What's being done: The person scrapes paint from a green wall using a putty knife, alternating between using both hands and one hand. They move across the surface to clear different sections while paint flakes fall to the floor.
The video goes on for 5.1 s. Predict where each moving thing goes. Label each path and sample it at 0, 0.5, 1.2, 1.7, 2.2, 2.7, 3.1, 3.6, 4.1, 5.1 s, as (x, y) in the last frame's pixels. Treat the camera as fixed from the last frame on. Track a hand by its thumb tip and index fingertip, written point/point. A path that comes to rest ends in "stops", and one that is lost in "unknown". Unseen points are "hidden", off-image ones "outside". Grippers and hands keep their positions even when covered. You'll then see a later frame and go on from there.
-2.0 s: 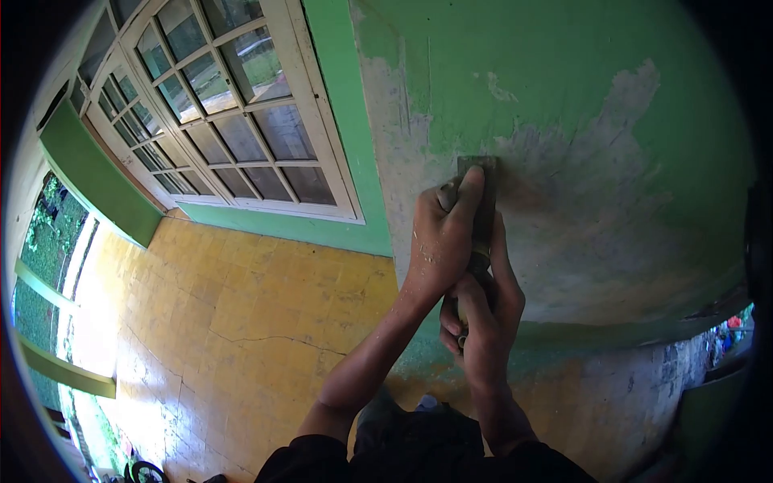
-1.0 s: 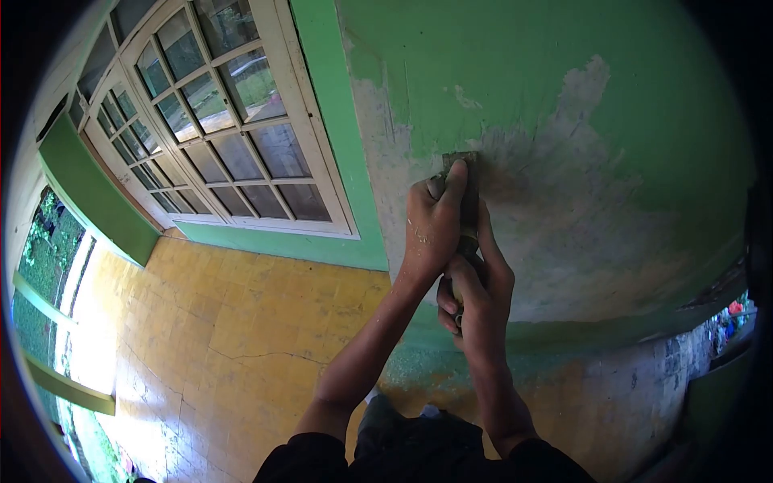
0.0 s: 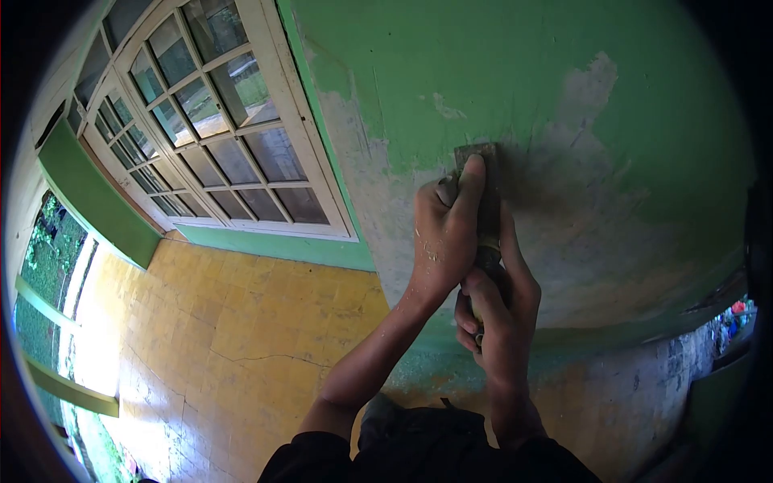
metal putty knife with black and yellow handle: (486, 244) (486, 250) (488, 251) (490, 248) (491, 238) (485, 252) (483, 252) (486, 240) (501, 480) (389, 385)
small gray tube: (447, 191) (446, 195) (444, 190) (446, 186) (446, 175) (441, 198) (440, 192) (442, 180) (393, 292) (358, 367)
left hand: (474, 161)/(482, 213) (476, 166)/(484, 210) (472, 162)/(490, 206) (473, 158)/(490, 202) (474, 146)/(485, 191) (472, 165)/(485, 199) (472, 167)/(485, 203) (468, 164)/(477, 206) (329, 477)/(325, 478) (366, 358)/(371, 353)
right hand: (474, 275)/(495, 212) (470, 290)/(499, 220) (490, 285)/(499, 220) (493, 283)/(500, 214) (491, 273)/(500, 203) (484, 285)/(497, 213) (480, 289)/(495, 218) (480, 277)/(492, 212) (493, 465)/(493, 470) (389, 398)/(397, 373)

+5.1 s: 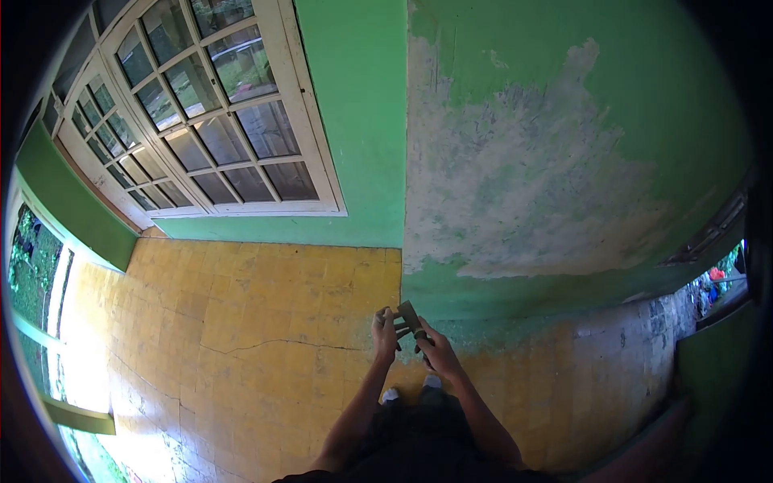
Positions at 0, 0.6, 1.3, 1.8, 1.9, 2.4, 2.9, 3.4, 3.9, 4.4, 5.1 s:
metal putty knife with black and yellow handle: (417, 328) (441, 227) (444, 167) (441, 167) (441, 169) (442, 169) (440, 170) (447, 156) (448, 153) (449, 146) (451, 147)
small gray tube: (380, 319) (404, 196) (409, 134) (408, 134) (408, 137) (406, 135) (406, 135) (415, 121) (414, 116) (414, 101) (415, 94)
left hand: (389, 307)/(391, 304) (421, 175)/(430, 192) (423, 109)/(426, 135) (423, 112)/(428, 135) (424, 114)/(430, 134) (424, 115)/(426, 141) (425, 116)/(429, 140) (432, 105)/(434, 131) (433, 94)/(430, 124) (432, 86)/(426, 120) (433, 82)/(425, 117)
right hand: (420, 341)/(422, 316) (445, 246)/(453, 205) (447, 187)/(447, 150) (447, 185)/(448, 152) (448, 186)/(449, 155) (447, 185)/(450, 151) (445, 189)/(450, 153) (446, 178)/(457, 142) (451, 165)/(459, 129) (453, 155)/(458, 121) (455, 160)/(458, 120)

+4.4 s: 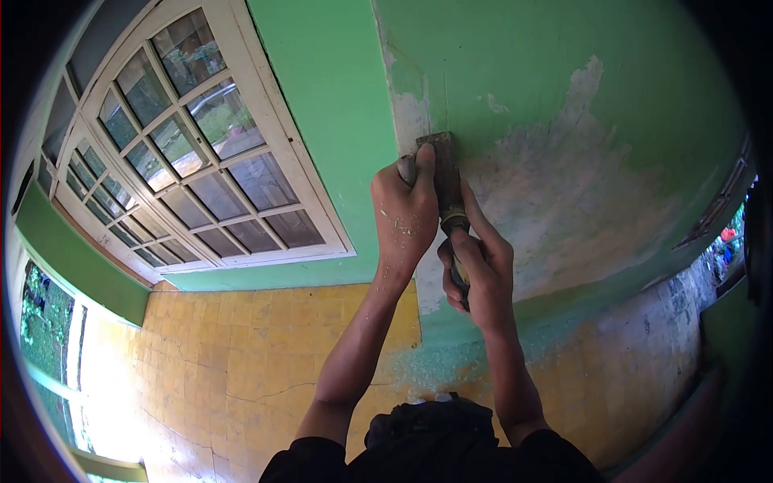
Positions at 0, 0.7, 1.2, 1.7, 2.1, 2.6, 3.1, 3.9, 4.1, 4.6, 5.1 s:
metal putty knife with black and yellow handle: (453, 216) (455, 217) (454, 215) (452, 228) (520, 459) (500, 410) (500, 323) (528, 232) (525, 232) (524, 227) (525, 222)
small gray tube: (407, 168) (408, 159) (408, 158) (400, 187) (387, 332) (381, 385) (459, 338) (531, 256) (531, 254) (534, 248) (538, 243)
left hand: (425, 148)/(424, 186) (426, 143)/(423, 183) (427, 141)/(422, 178) (419, 175)/(419, 210) (350, 464)/(346, 466) (388, 388)/(386, 390) (462, 331)/(456, 304) (530, 236)/(499, 199) (533, 237)/(502, 199) (531, 230)/(503, 188) (529, 226)/(504, 175)
right hand: (459, 231)/(459, 184) (462, 237)/(460, 185) (461, 233)/(462, 182) (456, 251)/(457, 206) (513, 441)/(516, 441) (497, 409)/(498, 411) (503, 342)/(505, 316) (548, 244)/(517, 226) (549, 242)/(518, 225) (546, 235)/(515, 218) (543, 230)/(509, 210)

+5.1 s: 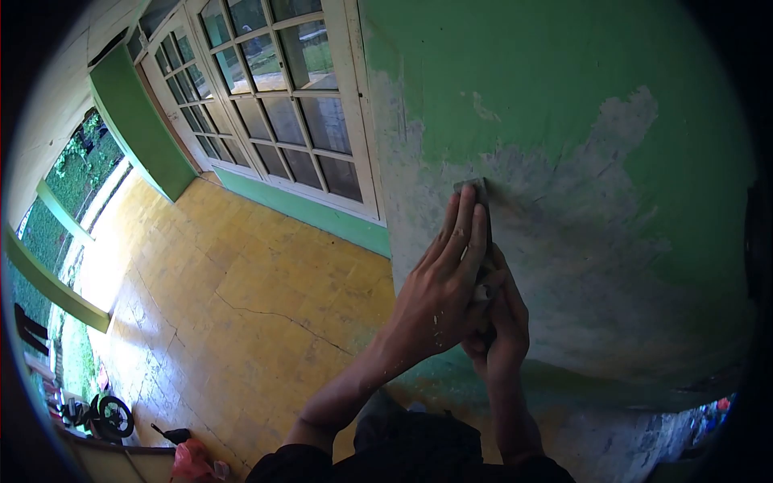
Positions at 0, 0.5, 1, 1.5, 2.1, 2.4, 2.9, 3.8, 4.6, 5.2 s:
metal putty knife with black and yellow handle: (484, 262) (484, 242) (484, 246) (489, 250) (479, 219) (470, 211) (479, 266) (470, 258) (467, 252) (455, 236)
small gray tube: (482, 292) (474, 277) (465, 277) (462, 264) (458, 248) (453, 239) (452, 291) (459, 278) (454, 277) (441, 256)
left hand: (486, 270)/(476, 198) (481, 263)/(481, 179) (471, 267)/(483, 177) unknown
right hand: (499, 281)/(483, 243) (494, 275)/(488, 232) (487, 281)/(493, 234) (494, 273)/(496, 225) (490, 249)/(490, 199) (487, 240)/(483, 188) (492, 286)/(486, 243) (487, 277)/(475, 235) (482, 273)/(472, 231) (477, 264)/(466, 219)

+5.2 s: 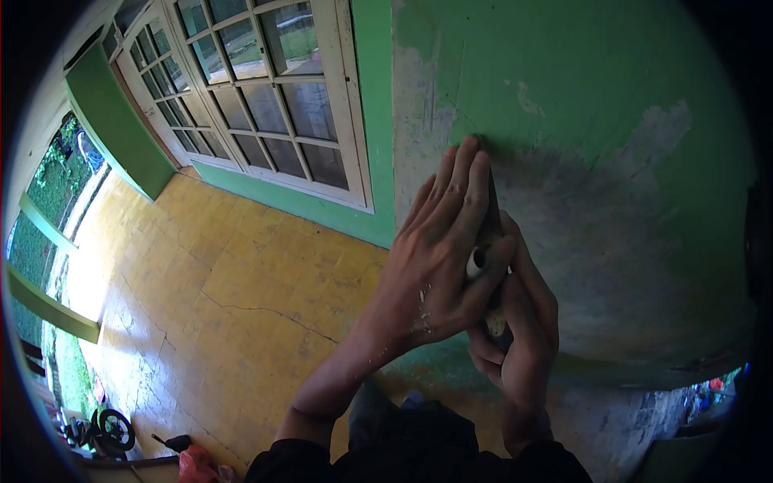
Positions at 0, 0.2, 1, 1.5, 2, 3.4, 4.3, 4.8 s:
metal putty knife with black and yellow handle: (490, 237) (498, 245) (496, 244) (478, 234) hidden (430, 246) stops
small gray tube: (476, 260) (491, 268) (493, 260) (472, 243) hidden (375, 285) (384, 281) (389, 276)
left hand: (501, 243)/(480, 153) (505, 246)/(483, 157) (502, 242)/(481, 159) (481, 233)/(454, 159) (321, 449)/(320, 447) (397, 289)/(429, 283) (401, 278)/(420, 292) (408, 278)/(422, 297)
right hand: (518, 269)/(497, 217) (520, 273)/(497, 223) (514, 275)/(494, 226) (492, 273)/(477, 222) (475, 453)/(473, 452) (411, 236)/(458, 194) (427, 207)/(456, 164) (430, 207)/(458, 160)

